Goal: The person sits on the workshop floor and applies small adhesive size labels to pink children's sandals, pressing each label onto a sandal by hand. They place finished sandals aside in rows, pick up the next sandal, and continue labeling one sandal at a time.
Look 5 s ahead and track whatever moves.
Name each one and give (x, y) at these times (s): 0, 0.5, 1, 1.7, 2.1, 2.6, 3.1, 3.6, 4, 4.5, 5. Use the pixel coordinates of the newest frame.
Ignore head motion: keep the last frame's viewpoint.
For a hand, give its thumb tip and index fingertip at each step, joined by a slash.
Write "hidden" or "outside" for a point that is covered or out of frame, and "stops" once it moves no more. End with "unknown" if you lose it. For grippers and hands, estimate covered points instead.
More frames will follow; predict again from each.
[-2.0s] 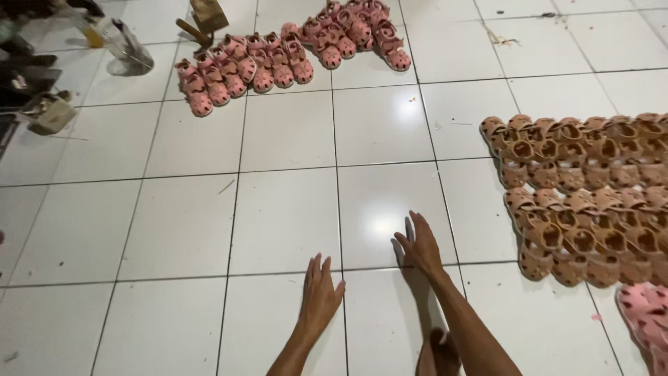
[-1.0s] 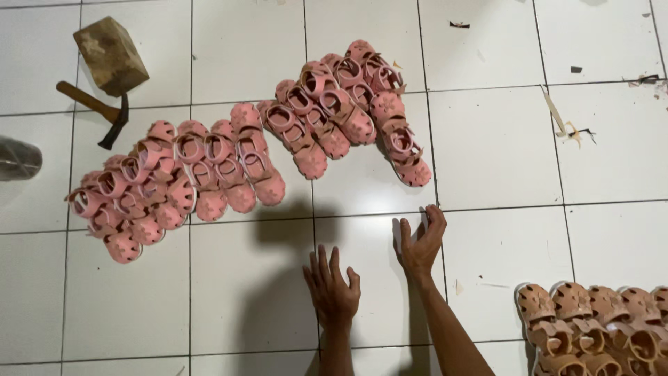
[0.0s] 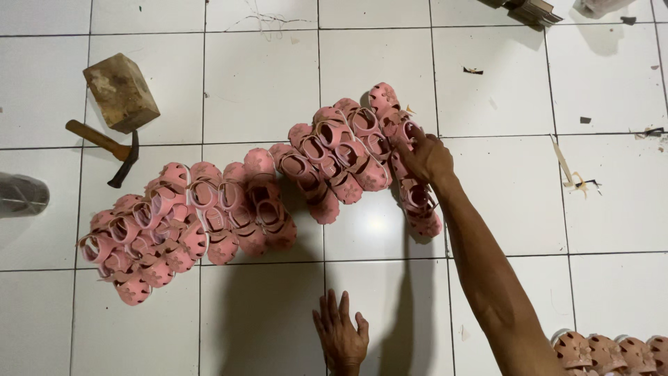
pink child's sandal: (422, 216) (419, 251) (413, 342) outside outside outside outside outside outside outside outside
pink child's sandal: (413, 186) (425, 218) (418, 325) outside outside outside stops
pink child's sandal: (391, 111) (432, 141) (411, 232) outside outside outside stops
pink child's sandal: (400, 141) (429, 173) (414, 276) outside outside outside stops
left hand: (357, 314)/(341, 293) (355, 312)/(340, 290) (354, 300)/(340, 282) outside/(349, 368) outside outside outside outside outside outside outside
right hand: (395, 143)/(410, 128) (419, 167)/(433, 175) (402, 256)/(421, 261) outside outside outside outside outside outside outside outside

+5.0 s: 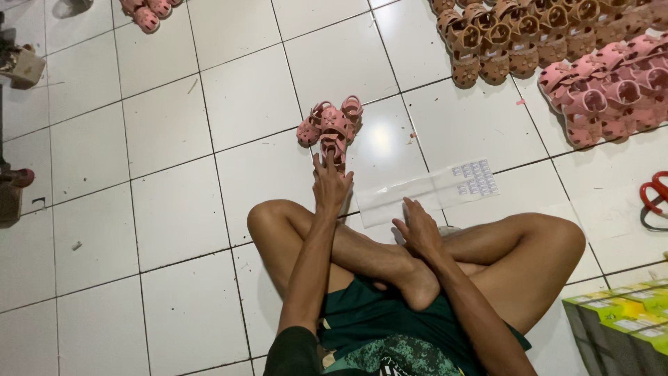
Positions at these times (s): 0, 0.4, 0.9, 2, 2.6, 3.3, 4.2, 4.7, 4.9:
pink child's sandal: (334, 159) (337, 179) (358, 173) (360, 160) (342, 174) (324, 191) stops
sheet of size labels: (429, 193) (427, 193) (427, 193) (427, 193) (427, 193) (418, 196) (421, 211) (435, 211) (433, 212)
left hand: (352, 174)/(331, 149) (341, 178)/(334, 177) (348, 187)/(366, 174) (347, 168)/(370, 162) (343, 165)/(333, 163) (428, 195)/(417, 169) (446, 199)/(430, 187) (450, 192)/(445, 180) (452, 189)/(449, 185)
right hand: (394, 220)/(406, 195) (396, 217)/(407, 196) (394, 215)/(405, 197) (394, 216)/(403, 198) (390, 218)/(398, 200) (463, 195)/(469, 184) (451, 202)/(455, 199) (465, 188)/(476, 174) (459, 190)/(473, 174)

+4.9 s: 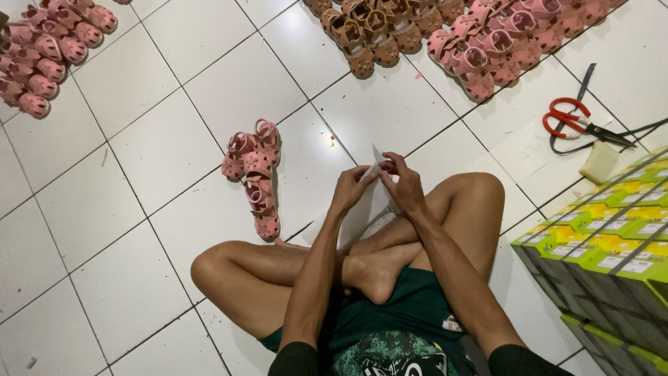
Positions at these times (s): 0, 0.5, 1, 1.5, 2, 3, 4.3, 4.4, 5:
pink child's sandal: (264, 212) (264, 212) (267, 204) (270, 208) (276, 209) (355, 198) (328, 171) (328, 175) (339, 176)
sheet of size labels: (360, 201) (352, 199) (303, 209) (314, 177) stops
small adhesive size label: hidden hidden hidden hidden hidden (376, 172) (351, 174) (348, 182) (339, 185)
small adhesive size label: hidden hidden hidden hidden hidden (396, 169) (364, 164) (361, 164) (351, 164)
left hand: (376, 173)/(374, 169) (371, 165)/(371, 166) (258, 184)/(244, 177) (256, 178)/(240, 179) (279, 223)/(255, 202) (342, 200)/(324, 190) (329, 187)/(324, 167) (329, 192)/(324, 170) (325, 196)/(332, 175)
right hand: (380, 171)/(386, 153) (382, 172)/(388, 157) (385, 162)/(391, 151) (387, 165)/(393, 158) (397, 171)/(398, 160) (384, 215)/(405, 173) (365, 189)/(372, 165) (360, 185)/(367, 165) (350, 183)/(360, 165)

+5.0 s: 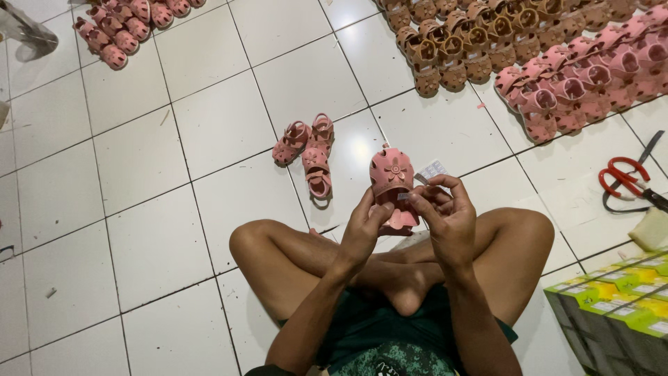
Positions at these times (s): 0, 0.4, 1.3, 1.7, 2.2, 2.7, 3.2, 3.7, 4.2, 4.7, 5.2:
right hand: (416, 197)/(428, 182) (411, 197)/(425, 185) (406, 194)/(420, 183) (405, 196)/(419, 186) (406, 197)/(419, 187) (405, 197)/(418, 188) (404, 197)/(417, 189) (405, 198)/(419, 189) (402, 193)/(419, 186) (409, 191)/(426, 184) (413, 192)/(429, 184)

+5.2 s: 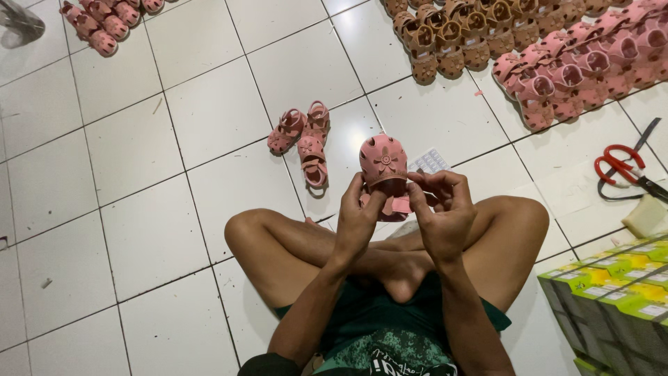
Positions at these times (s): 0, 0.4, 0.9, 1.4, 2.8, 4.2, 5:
pink child's sandal: (384, 176) (382, 180) (377, 170) (373, 170) (380, 137) stops
pink child's sandal: (313, 162) (313, 162) (313, 162) (313, 162) (314, 160) (357, 177) (375, 175)
small adhesive size label: hidden hidden hidden hidden (402, 191) (415, 184) (382, 185)
left hand: (383, 188)/(386, 178) (383, 183)/(385, 178) (361, 177)/(382, 163) (353, 174)/(376, 162) (316, 158)/(306, 161) (342, 180)/(356, 164) (378, 198)/(373, 175)
right hand: (412, 185)/(429, 177) (410, 190)/(425, 181) (407, 192)/(420, 178) (398, 190)/(416, 176) (408, 194)/(406, 195) (437, 196)/(422, 188) (394, 186)/(390, 186)

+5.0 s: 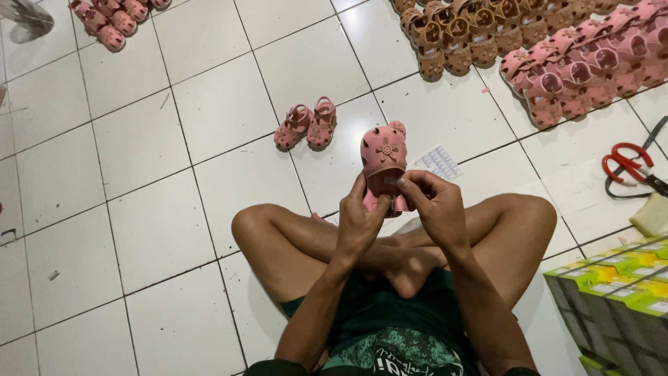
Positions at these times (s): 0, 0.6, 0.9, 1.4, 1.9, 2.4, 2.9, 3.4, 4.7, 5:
pink child's sandal: (384, 170) (386, 169) (385, 170) (385, 170) (385, 171) (384, 171) (381, 169) (380, 179) (393, 194) (428, 205)
left hand: (387, 193)/(382, 171) (388, 191)/(371, 160) (386, 189)/(373, 161) (383, 186)/(376, 164) (377, 183)/(376, 168) (379, 185)/(375, 168) (364, 182)/(368, 165) (374, 184)/(374, 182) (375, 192)/(394, 181) (376, 193)/(382, 191)
right hand: (403, 182)/(399, 181) (402, 181)/(401, 174) (400, 182)/(399, 175) (401, 183)/(400, 175) (400, 184)/(401, 176) (402, 182)/(403, 175) (404, 194)/(402, 187) (409, 194)/(404, 195) (414, 189)/(427, 158) (446, 195)/(442, 187)

